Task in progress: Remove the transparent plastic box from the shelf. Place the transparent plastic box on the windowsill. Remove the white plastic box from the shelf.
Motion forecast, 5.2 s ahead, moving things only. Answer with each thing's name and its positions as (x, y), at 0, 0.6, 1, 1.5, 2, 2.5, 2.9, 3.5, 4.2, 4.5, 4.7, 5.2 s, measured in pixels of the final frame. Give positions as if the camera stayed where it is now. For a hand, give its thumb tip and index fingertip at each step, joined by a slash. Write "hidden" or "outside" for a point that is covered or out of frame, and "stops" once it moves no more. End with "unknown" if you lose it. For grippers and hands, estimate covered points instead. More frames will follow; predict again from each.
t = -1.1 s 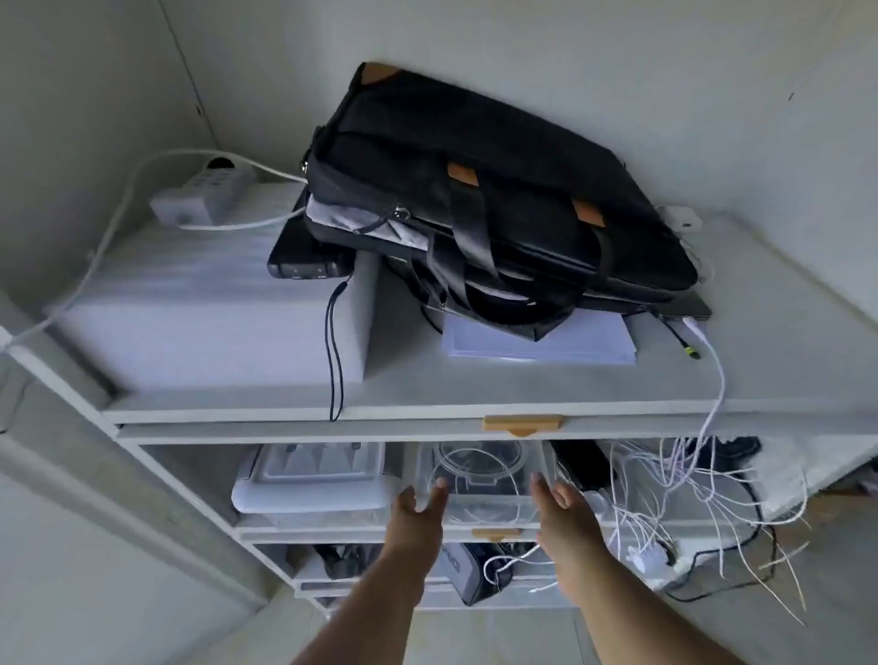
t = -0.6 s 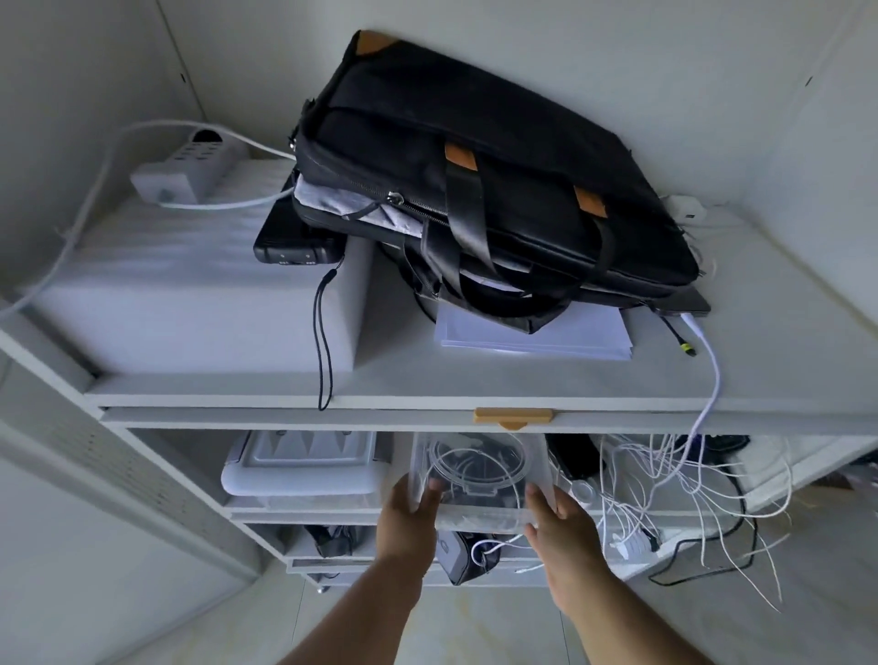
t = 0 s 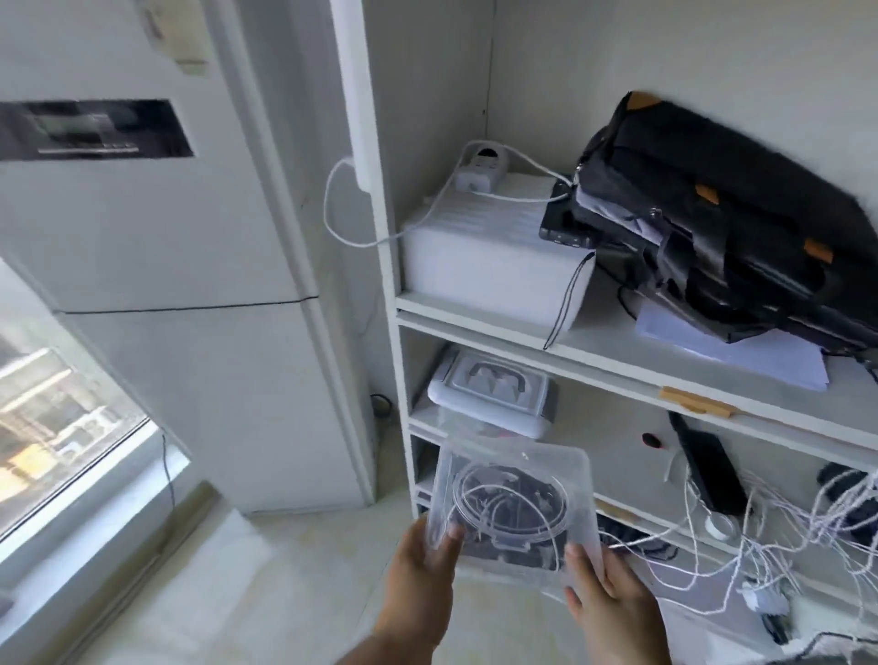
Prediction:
transparent plastic box with cables: (510, 507) (48, 563) outside outside (37, 530) (59, 538) stops
left hand: (457, 523)/(454, 516) outside outside outside outside/(1, 567) (29, 558)/(23, 566) outside outside (336, 430)/(342, 419) (409, 392)/(399, 391) (434, 375)/(416, 377) (456, 380)/(441, 381)
right hand: (563, 557)/(561, 559) (86, 573)/(81, 582) outside outside (56, 510)/(63, 512) (78, 516)/(92, 514) (2, 459)/(41, 459) (52, 399)/(112, 400) (445, 480)/(472, 480) (500, 445)/(520, 455) (517, 414)/(539, 435) (519, 398)/(544, 415)

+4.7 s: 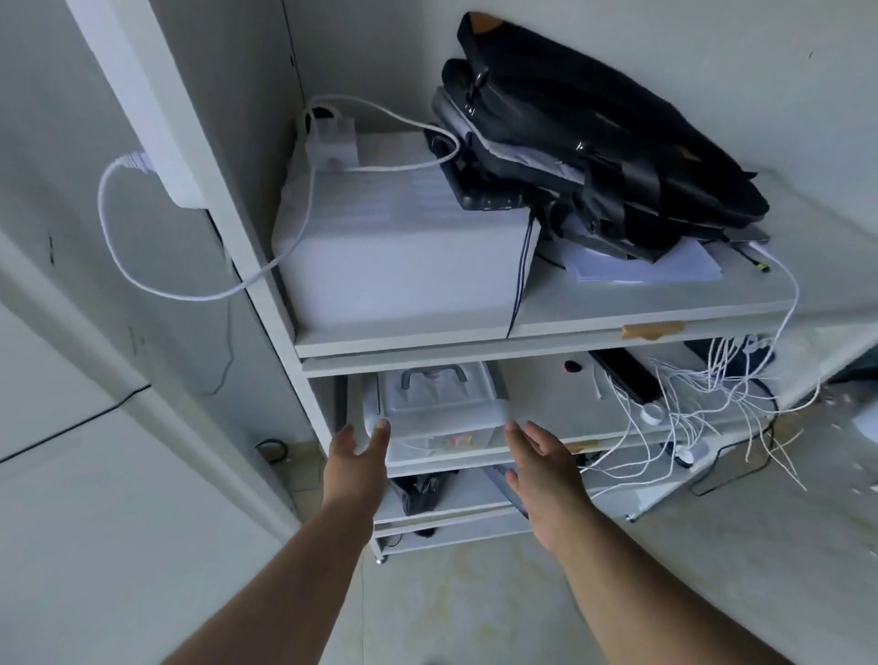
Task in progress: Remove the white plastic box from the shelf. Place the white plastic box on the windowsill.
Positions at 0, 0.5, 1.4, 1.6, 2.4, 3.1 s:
white plastic box with gray handle: (436, 404) (432, 406) (408, 534) outside outside outside
left hand: (388, 413)/(353, 420) (400, 401)/(378, 407) (342, 592)/(325, 584) outside unknown
right hand: (507, 415)/(520, 420) (477, 389)/(498, 391) (486, 540)/(502, 524) (375, 657)/(398, 599) outside outside

